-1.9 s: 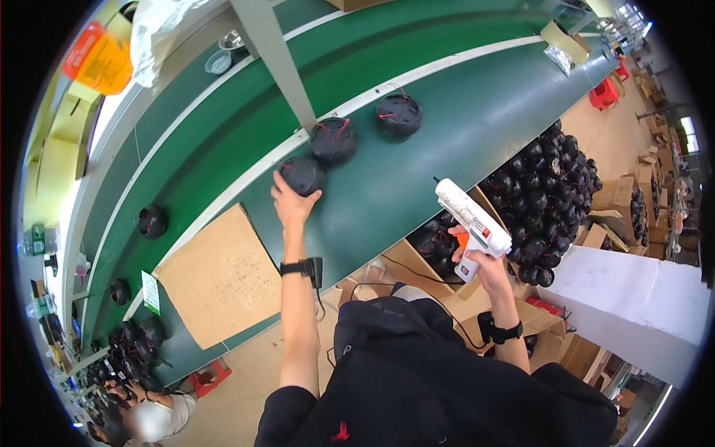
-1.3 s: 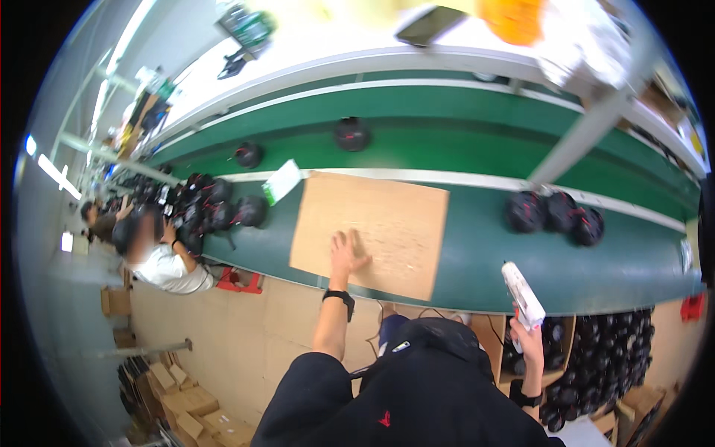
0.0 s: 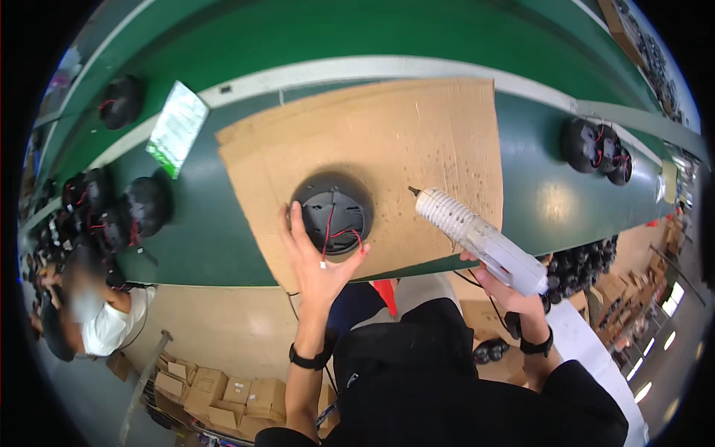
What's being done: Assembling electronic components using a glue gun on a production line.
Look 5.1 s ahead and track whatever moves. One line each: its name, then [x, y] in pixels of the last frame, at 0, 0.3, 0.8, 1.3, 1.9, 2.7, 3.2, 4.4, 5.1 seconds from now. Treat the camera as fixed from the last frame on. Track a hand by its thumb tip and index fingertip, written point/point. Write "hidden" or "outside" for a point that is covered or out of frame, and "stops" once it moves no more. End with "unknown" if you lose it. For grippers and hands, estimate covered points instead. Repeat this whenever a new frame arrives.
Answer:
white hot glue gun: [483, 241] [495, 275] [416, 274] [414, 275] [413, 280] [431, 267] [426, 300] stops
left hand: [363, 245]/[293, 203] [333, 249]/[321, 194] [340, 185]/[338, 182] [334, 182]/[336, 179] [315, 258]/[322, 245] [363, 265]/[362, 257] [311, 245]/[309, 237] [309, 276]/[308, 259] [316, 274]/[313, 259]
right hand: [479, 269]/[472, 251] [484, 307]/[481, 283] [422, 291]/[422, 265] [419, 290]/[422, 267] [422, 293]/[423, 272] [426, 288]/[437, 263] [428, 304]/[433, 286] [425, 311]/[430, 296] [426, 309]/[433, 294]

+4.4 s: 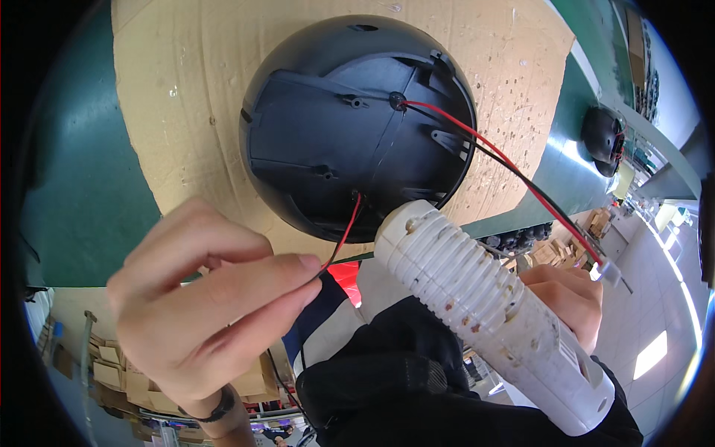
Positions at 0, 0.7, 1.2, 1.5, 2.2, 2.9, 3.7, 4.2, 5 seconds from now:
white hot glue gun: [494, 313] [502, 314] [512, 302] [516, 313] [595, 267] [601, 202] [506, 158] [508, 171] [500, 210]
round black housing with wires: [357, 129] [364, 126] [348, 140] [349, 137] [566, 116] [592, 114] stops
left hand: [290, 295]/[294, 263] [303, 286]/[304, 257] [300, 275]/[297, 261] [316, 256]/[299, 192] [527, 149]/[569, 60] [330, 171]/[237, 115] [134, 88]/[129, 70] unknown
right hand: [503, 327]/[512, 304] [512, 325]/[521, 302] [506, 331]/[522, 293] [520, 378]/[551, 326] [581, 289]/[584, 256] [589, 230]/[581, 205] [502, 203]/[498, 197] [496, 211]/[490, 206] [510, 251]/[511, 216]

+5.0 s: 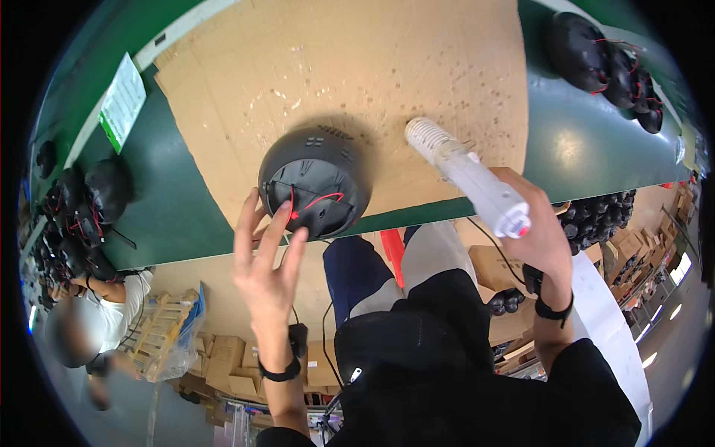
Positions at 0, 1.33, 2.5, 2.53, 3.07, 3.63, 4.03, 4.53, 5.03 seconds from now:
white hot glue gun: [469, 179] [400, 266] [427, 254] [426, 255] [466, 290] [444, 291] [460, 291] stops
round black housing with wires: [315, 182] [292, 191] [305, 180] [305, 180] [302, 186] [295, 190] [304, 184] [329, 175] [305, 183]
left hand: [302, 233]/[278, 201] [268, 174]/[266, 158] [295, 240]/[280, 226] [302, 237]/[287, 221] [288, 215]/[272, 198] [294, 214]/[277, 201] [294, 252]/[283, 238] [332, 282]/[340, 268] [297, 246]/[285, 235]
right hand: [492, 220]/[481, 182] [419, 285]/[419, 255] [430, 278]/[429, 244] [431, 276]/[430, 242] [462, 308]/[473, 278] [454, 311]/[453, 281] [468, 309]/[468, 284] [464, 318]/[468, 292] [459, 316]/[471, 287]

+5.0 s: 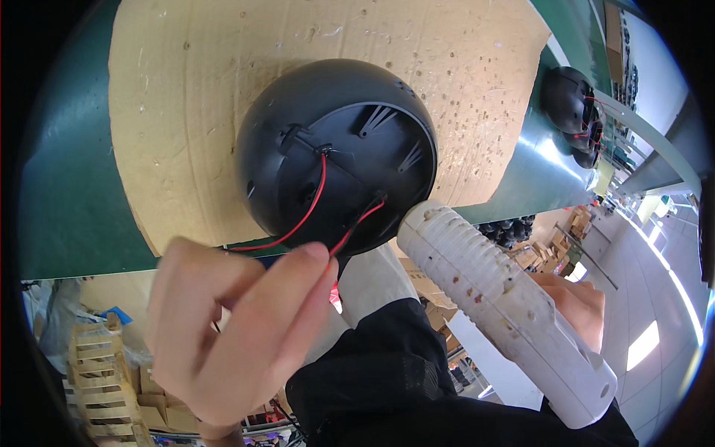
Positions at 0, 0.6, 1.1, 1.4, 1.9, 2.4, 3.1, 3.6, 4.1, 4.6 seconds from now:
white hot glue gun: [505, 311] [540, 286] [562, 249] [538, 255] [513, 264] [553, 216] [510, 130] [508, 115] [495, 113] [504, 122]
round black housing with wires: [336, 158] [337, 173] [364, 154] [537, 193] [560, 156] [583, 163] stops
left hand: [292, 270]/[306, 251] [321, 273]/[321, 101] [350, 219]/[356, 52] [513, 222]/[565, 168] [551, 169]/[573, 146] [495, 159]/[480, 125] [285, 183]/[219, 134] [190, 188]/[120, 166] [186, 211]/[105, 162] [187, 208]/[108, 158]
right hand: [507, 331]/[519, 300] [533, 349]/[540, 293] [546, 268]/[544, 246] [530, 265]/[529, 250] [507, 272]/[504, 264] [541, 236]/[540, 222] [510, 164]/[506, 150] [501, 148]/[498, 133] [496, 156]/[495, 143] [504, 163]/[503, 151]

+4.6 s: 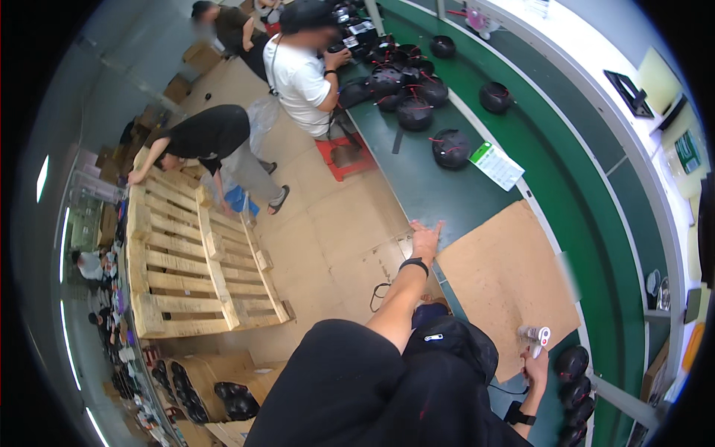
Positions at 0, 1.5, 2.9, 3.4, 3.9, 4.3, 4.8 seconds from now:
white hot glue gun: [536, 337] [511, 352] [502, 363] [482, 346] [480, 330] stops
round black housing with wires: [496, 97] [511, 110] [511, 287] [520, 276] [515, 277] stops
left hand: [428, 265]/[438, 219] [504, 125]/[493, 92] [484, 277]/[480, 264] [500, 268]/[507, 263] [509, 276]/[511, 272] stops
right hand: [526, 355]/[529, 352] [499, 360]/[498, 359] [489, 366]/[497, 360] [478, 347]/[482, 345] [478, 338]/[487, 332] stops

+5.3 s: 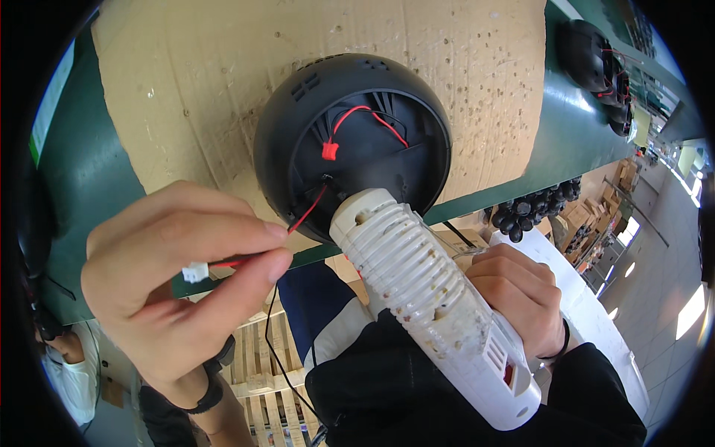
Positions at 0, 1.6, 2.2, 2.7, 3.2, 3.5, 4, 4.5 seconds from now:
white hot glue gun: [436, 304] [474, 293] [474, 294] [482, 295] [488, 304] [534, 256] [609, 222] [563, 226]
round black housing with wires: [352, 149] [379, 154] [372, 143] [365, 145] [351, 159] [373, 145] [356, 131] [610, 170]
left hand: [266, 261]/[262, 235] [406, 119]/[458, 102] [300, 206]/[335, 185] [297, 229]/[335, 213] [297, 253]/[299, 90] [347, 230]/[323, 63] [356, 201]/[319, 50] [601, 194]/[624, 138]
right hand: [463, 312]/[470, 289] [491, 311]/[503, 285] [493, 316]/[506, 290] [496, 320]/[509, 290] [493, 338]/[507, 296] [519, 323]/[527, 295] [592, 258]/[594, 220] [562, 228]/[557, 215]

